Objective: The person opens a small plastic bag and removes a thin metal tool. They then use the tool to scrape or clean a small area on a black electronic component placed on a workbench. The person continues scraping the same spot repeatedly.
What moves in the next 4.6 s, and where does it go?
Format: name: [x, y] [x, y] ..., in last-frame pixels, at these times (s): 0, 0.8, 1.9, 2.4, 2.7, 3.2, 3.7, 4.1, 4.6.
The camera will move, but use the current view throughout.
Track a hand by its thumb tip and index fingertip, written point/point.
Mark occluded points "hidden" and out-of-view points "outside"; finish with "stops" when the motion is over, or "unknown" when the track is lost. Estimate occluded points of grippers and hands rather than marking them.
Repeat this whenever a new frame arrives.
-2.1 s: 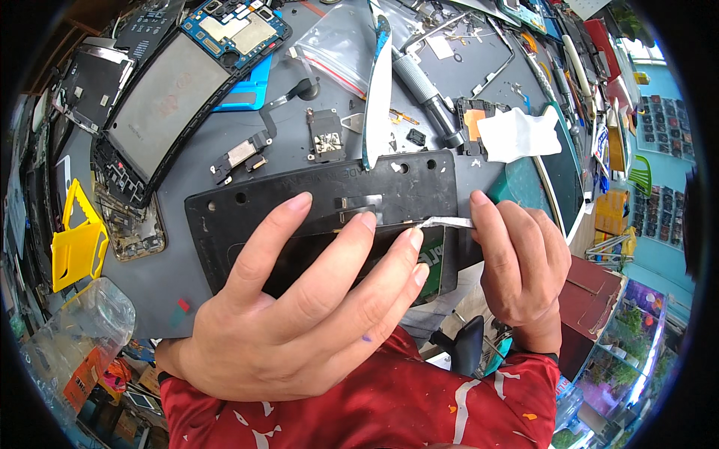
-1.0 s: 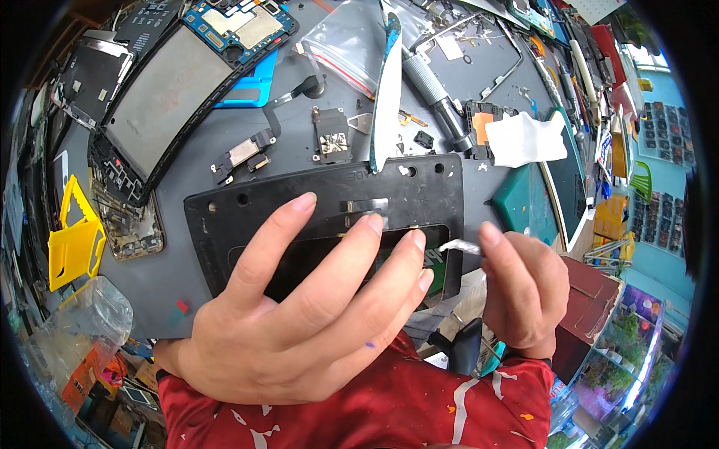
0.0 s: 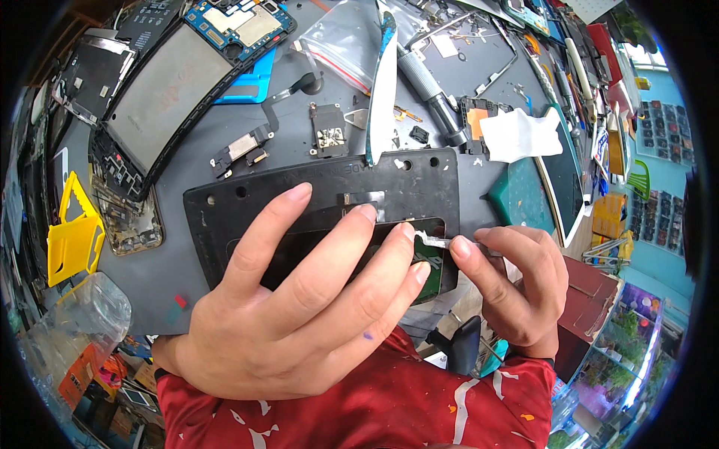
thin metal tool with white adhesive-wrapped tip: [445, 244] [455, 247] [455, 222] [456, 226] [462, 227] [453, 228] [454, 232] [451, 238] [452, 240]
left hand: [369, 291]/[402, 276] [376, 294]/[404, 278] [369, 303]/[406, 271] [365, 305]/[405, 269] [372, 307]/[406, 268] [382, 313]/[404, 271] [380, 305]/[404, 269] [379, 309]/[404, 268] [374, 303]/[404, 269]
right hand: [470, 271]/[453, 238] [478, 269]/[465, 226] [473, 241]/[468, 215] [466, 255]/[468, 239] [481, 254]/[475, 216] [485, 253]/[460, 218] [473, 262]/[462, 235] [472, 267]/[460, 242] [481, 280]/[467, 224]

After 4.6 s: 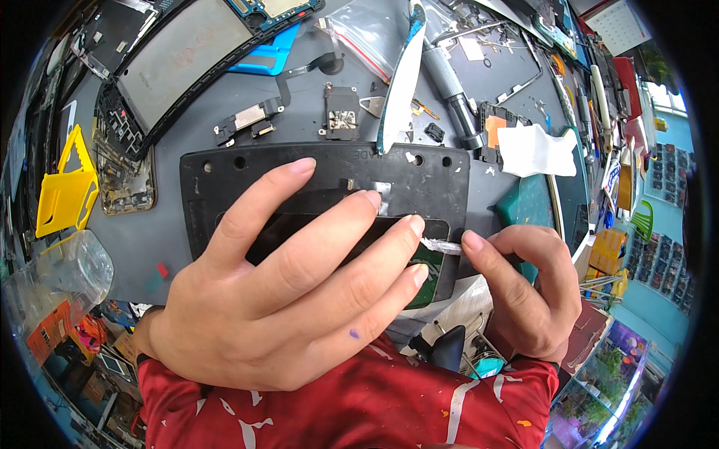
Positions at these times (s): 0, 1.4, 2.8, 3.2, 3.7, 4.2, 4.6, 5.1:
thin metal tool with white adhesive-wrapped tip: [454, 248] [453, 260] [454, 269] [482, 260] [462, 236] [461, 240] [461, 246] [455, 244]
right hand: [478, 294]/[472, 233] [467, 294]/[462, 255] [457, 277]/[461, 275] [486, 265]/[495, 257] [472, 251]/[478, 231] [462, 270]/[464, 250] [465, 277]/[469, 256] [474, 271]/[462, 225]

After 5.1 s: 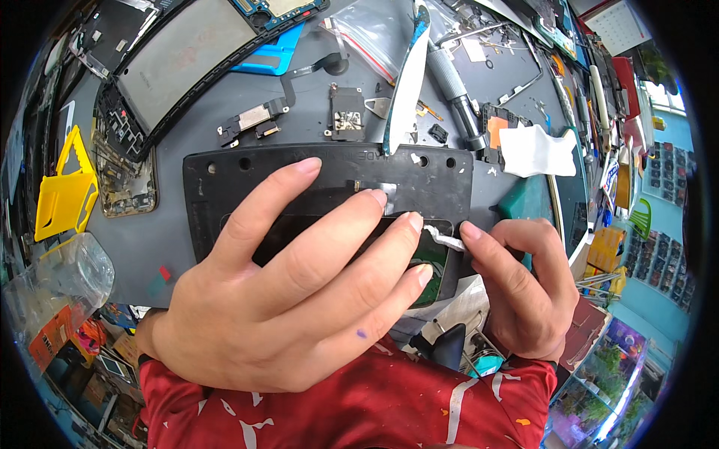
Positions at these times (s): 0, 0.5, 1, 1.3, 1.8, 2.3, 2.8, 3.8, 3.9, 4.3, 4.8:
thin metal tool with white adhesive-wrapped tip: [456, 244] [447, 249] [449, 254] [449, 259] [449, 263] [516, 262] [481, 257] [447, 256] stops
left hand: [374, 302]/[407, 272] [370, 299]/[407, 272] [372, 297]/[406, 271] [366, 294]/[406, 274] [360, 294]/[403, 276] [362, 295]/[406, 270] [363, 291]/[396, 276] [362, 297]/[384, 281] stops
right hand: [475, 270]/[464, 224] [474, 278]/[457, 240] [467, 285]/[455, 251] [465, 289]/[455, 260] [459, 279]/[458, 266] [504, 280]/[521, 258] [469, 269]/[487, 247] [461, 290]/[452, 259] [459, 289]/[451, 261] [468, 287]/[464, 259] [469, 281]/[462, 239]

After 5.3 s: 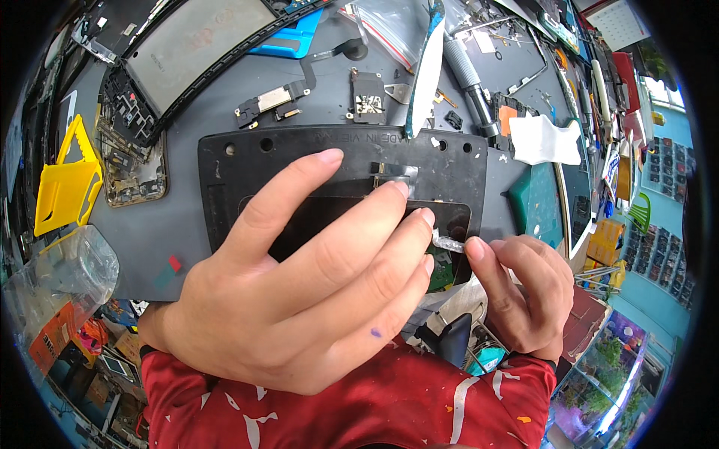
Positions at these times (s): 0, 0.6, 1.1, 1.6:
right hand: [467, 262]/[464, 241] [468, 293]/[459, 255] [461, 271]/[467, 257] [480, 285]/[472, 245]

